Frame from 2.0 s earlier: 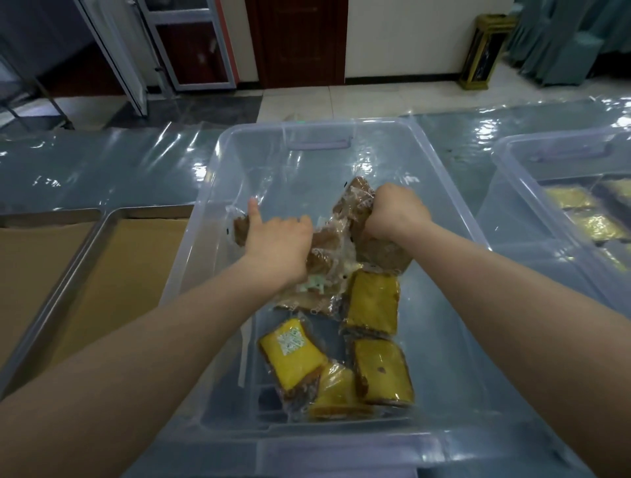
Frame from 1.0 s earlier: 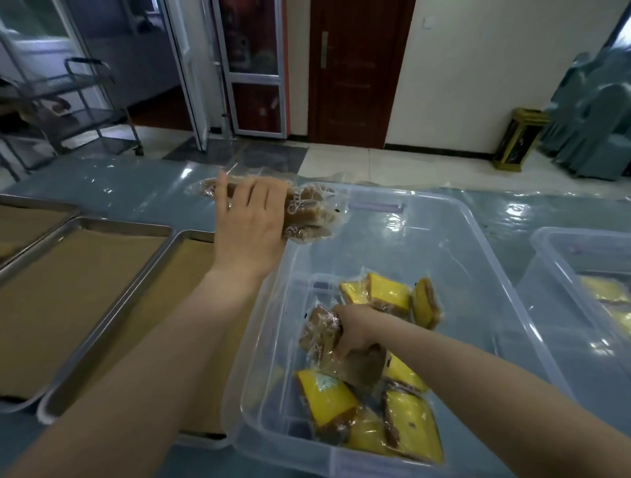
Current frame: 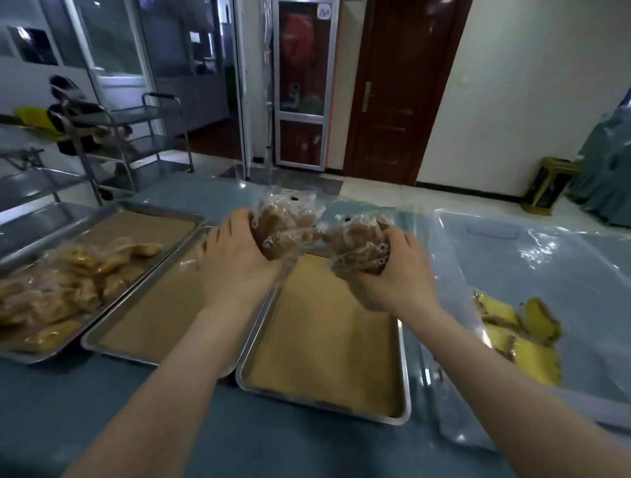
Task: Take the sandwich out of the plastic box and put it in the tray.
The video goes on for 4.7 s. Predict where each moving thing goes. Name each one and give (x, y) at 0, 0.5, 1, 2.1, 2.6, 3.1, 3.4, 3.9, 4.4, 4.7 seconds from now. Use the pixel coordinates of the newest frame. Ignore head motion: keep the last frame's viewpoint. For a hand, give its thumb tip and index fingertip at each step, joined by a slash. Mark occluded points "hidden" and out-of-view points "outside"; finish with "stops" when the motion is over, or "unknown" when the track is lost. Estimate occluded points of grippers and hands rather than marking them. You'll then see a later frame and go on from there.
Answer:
wrapped brown sandwich: (283, 227) (299, 333) (305, 340) (296, 341) stops
wrapped brown sandwich: (358, 246) (347, 336) (343, 341) (349, 340) stops
wrapped yellow sandwich with label: (499, 308) (499, 308) (499, 308) (499, 308) (499, 308) (477, 306) (473, 308) (491, 278) (533, 366) (519, 370)
left hand: (299, 250)/(255, 220) (306, 315)/(281, 308) (303, 312)/(275, 278) (517, 287)/(506, 250) (490, 275)/(483, 247) (489, 277)/(483, 252) (488, 278)/(482, 254) (488, 282)/(481, 262) (488, 290)/(478, 273) (479, 293)/(478, 276)
right hand: (343, 269)/(374, 238) (337, 328)/(365, 317) (338, 316)/(370, 296) (549, 297)/(548, 288) (524, 311)/(526, 292) (486, 299)/(480, 282) (475, 328)/(477, 287) (511, 264)/(504, 254) (519, 337)/(520, 337) (509, 361)/(500, 323)

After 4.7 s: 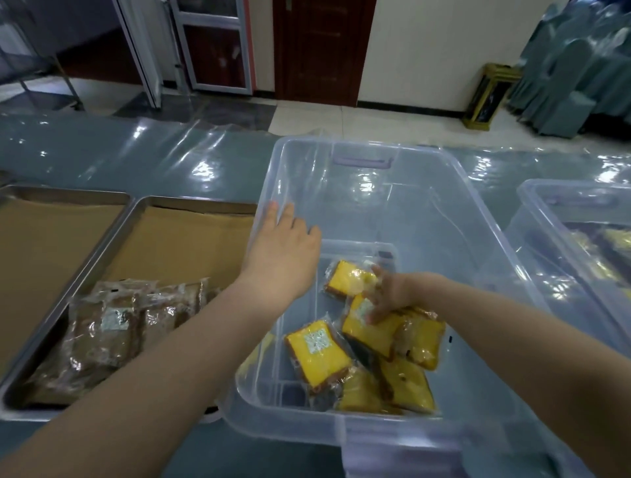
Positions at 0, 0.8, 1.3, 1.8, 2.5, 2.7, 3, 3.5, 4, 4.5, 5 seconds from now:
wrapped yellow sandwich with label: (318, 353) (321, 363) (318, 295) (194, 150) outside outside outside outside stops
wrapped yellow sandwich with dark spot: (407, 383) (407, 383) (407, 383) (407, 383) (407, 383) (407, 383) (407, 383) (407, 383) (407, 383) (365, 376) (375, 373)
wrapped yellow sandwich with label: (373, 325) (370, 323) (371, 295) (313, 171) outside outside outside outside stops
wrapped yellow sandwich: (349, 279) (349, 279) (371, 248) (376, 102) (54, 240) (60, 245) (37, 247) stops
left hand: (305, 251)/(311, 227) (324, 352)/(311, 326) (319, 283)/(309, 266) (203, 136)/(171, 107) outside outside outside outside (245, 254)/(235, 176) (316, 289)/(301, 221) (310, 286)/(302, 226)
right hand: (361, 318)/(369, 270) (359, 323)/(361, 284) (355, 291)/(367, 265) (316, 157)/(346, 131) outside outside outside (54, 249)/(64, 211) (379, 338)/(381, 304) (383, 388)/(327, 340) (375, 370)/(346, 347)

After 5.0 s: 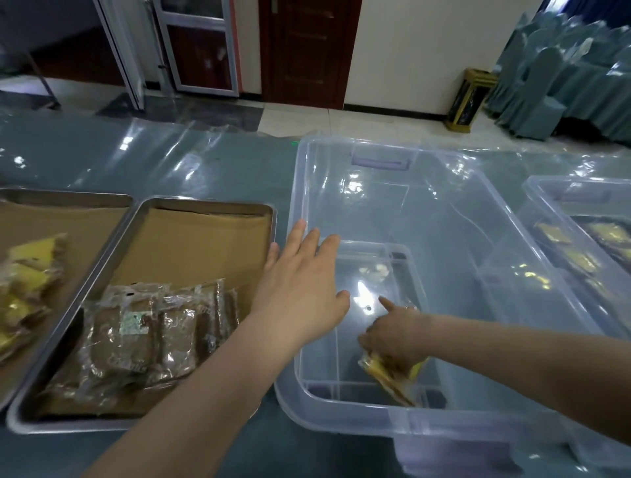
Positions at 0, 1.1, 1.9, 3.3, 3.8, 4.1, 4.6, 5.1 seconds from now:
wrapped brown sandwich: (123, 333) (123, 333) (123, 333) (103, 285) (164, 233) (175, 233) (177, 229) (175, 221)
wrapped brown sandwich: (184, 335) (184, 335) (184, 335) (184, 335) (195, 315) (204, 282) (233, 233) (231, 224)
wrapped yellow sandwich with dark spot: (396, 367) outside outside outside stops
wrapped yellow sandwich: (386, 379) outside outside hidden hidden hidden hidden hidden
left hand: (346, 280)/(335, 222) outside outside (57, 294)/(59, 285) (131, 228)/(135, 228) (157, 248)/(139, 212) (187, 255)/(194, 232) (174, 241)/(181, 219)
right hand: (398, 363)/(367, 342) outside (81, 339)/(96, 306) (119, 288)/(132, 276) (188, 293)/(222, 275) (221, 257)/(229, 265) (219, 256)/(212, 241) (221, 243)/(218, 231)

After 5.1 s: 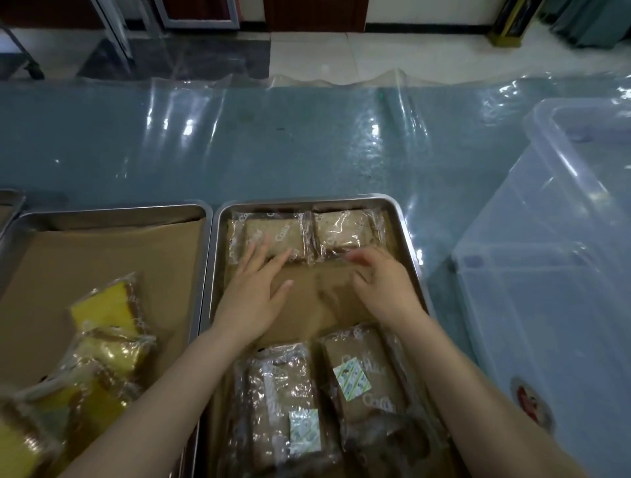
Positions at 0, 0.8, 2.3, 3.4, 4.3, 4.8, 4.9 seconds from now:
wrapped brown sandwich: (284, 406) (266, 362) (267, 294) stops
wrapped brown sandwich: (363, 379) (409, 323) (353, 287) stops
wrapped brown sandwich: hidden (288, 436) (288, 436) outside (275, 381) (276, 382) (279, 392)
wrapped brown sandwich: hidden (373, 457) (373, 457) outside (364, 351) (369, 371) (378, 397)
left hand: (291, 278)/(291, 243) (230, 334)/(226, 315) (304, 340)/(298, 294) (264, 433)/(279, 408) (318, 438)/(311, 380) (292, 413)/(293, 362) (274, 442)/(278, 391)
right hand: (352, 271)/(344, 253) (394, 324)/(431, 295) (317, 331)/(308, 290) (396, 437)/(401, 427) (360, 381)/(357, 337) (353, 390)/(358, 341) (364, 406)/(372, 354)

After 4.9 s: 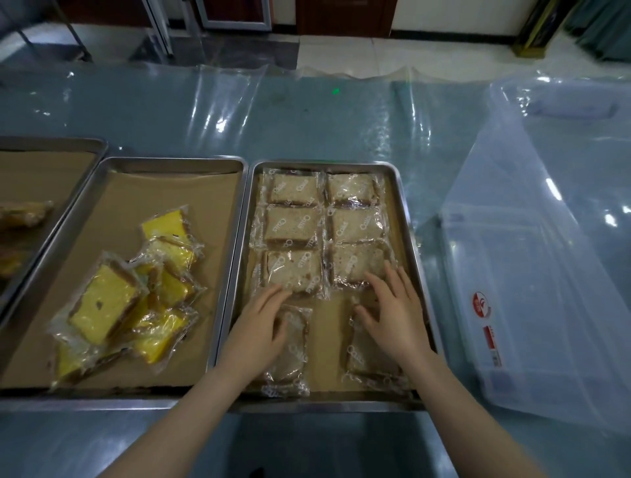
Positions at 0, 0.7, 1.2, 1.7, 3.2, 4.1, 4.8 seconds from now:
wrapped brown sandwich: (357, 225) (357, 225) (357, 225) (357, 225) (358, 224) (364, 234) (366, 237)
wrapped brown sandwich: (377, 353) (369, 346) (369, 336) (376, 348) stops
left hand: (287, 320)/(293, 284) (267, 336)/(251, 314) (318, 361)/(310, 316) (322, 375)/(313, 325) (326, 244)/(312, 212) (320, 213)/(307, 187) (139, 293)/(111, 241)
right hand: (356, 304)/(365, 268) (378, 355)/(370, 328) (340, 360)/(337, 319) (352, 354)/(352, 319) (335, 231)/(329, 204) (335, 204)/(339, 180) (184, 260)/(196, 244)

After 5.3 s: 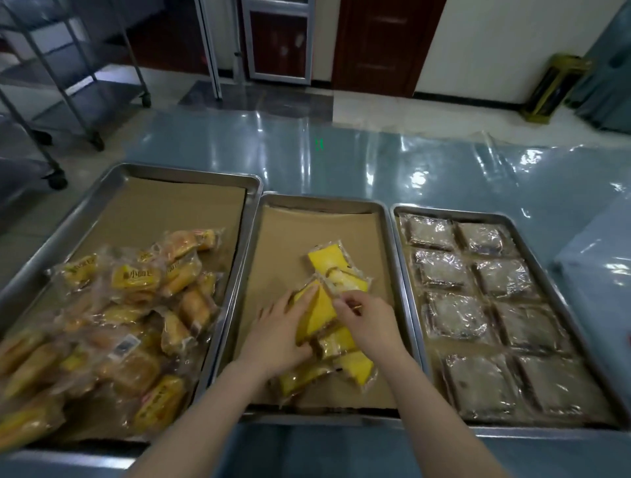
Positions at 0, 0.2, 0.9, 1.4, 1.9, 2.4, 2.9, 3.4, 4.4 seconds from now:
wrapped yellow sandwich with dark spot: (314, 309) (301, 276) (286, 245) (287, 242) (290, 221) stops
wrapped yellow sandwich with label: hidden (339, 330) (339, 330) (339, 330) (339, 330) (339, 330) (346, 337) (375, 234) (349, 256)
wrapped yellow sandwich: (328, 259) (328, 259) (331, 259) (343, 228) (348, 221) stops
wrapped yellow sandwich: hidden (281, 334) (281, 334) (281, 334) (281, 334) (281, 334) (288, 320) (285, 284) (287, 260)
left hand: (311, 346)/(314, 280) (294, 304)/(308, 256) (295, 263)/(301, 234) (313, 264)/(304, 232) (313, 242)/(307, 212) (304, 257)/(299, 231) (302, 345)/(292, 303) (272, 304)/(299, 271) (281, 277)/(297, 254)
right hand: (334, 301)/(336, 308) (355, 273)/(348, 273) (328, 262)/(335, 241) (352, 249)/(335, 230) (325, 232)/(332, 212) (339, 249)/(336, 239) (349, 314)/(361, 309) (380, 231)/(392, 227) (330, 269)/(328, 251)

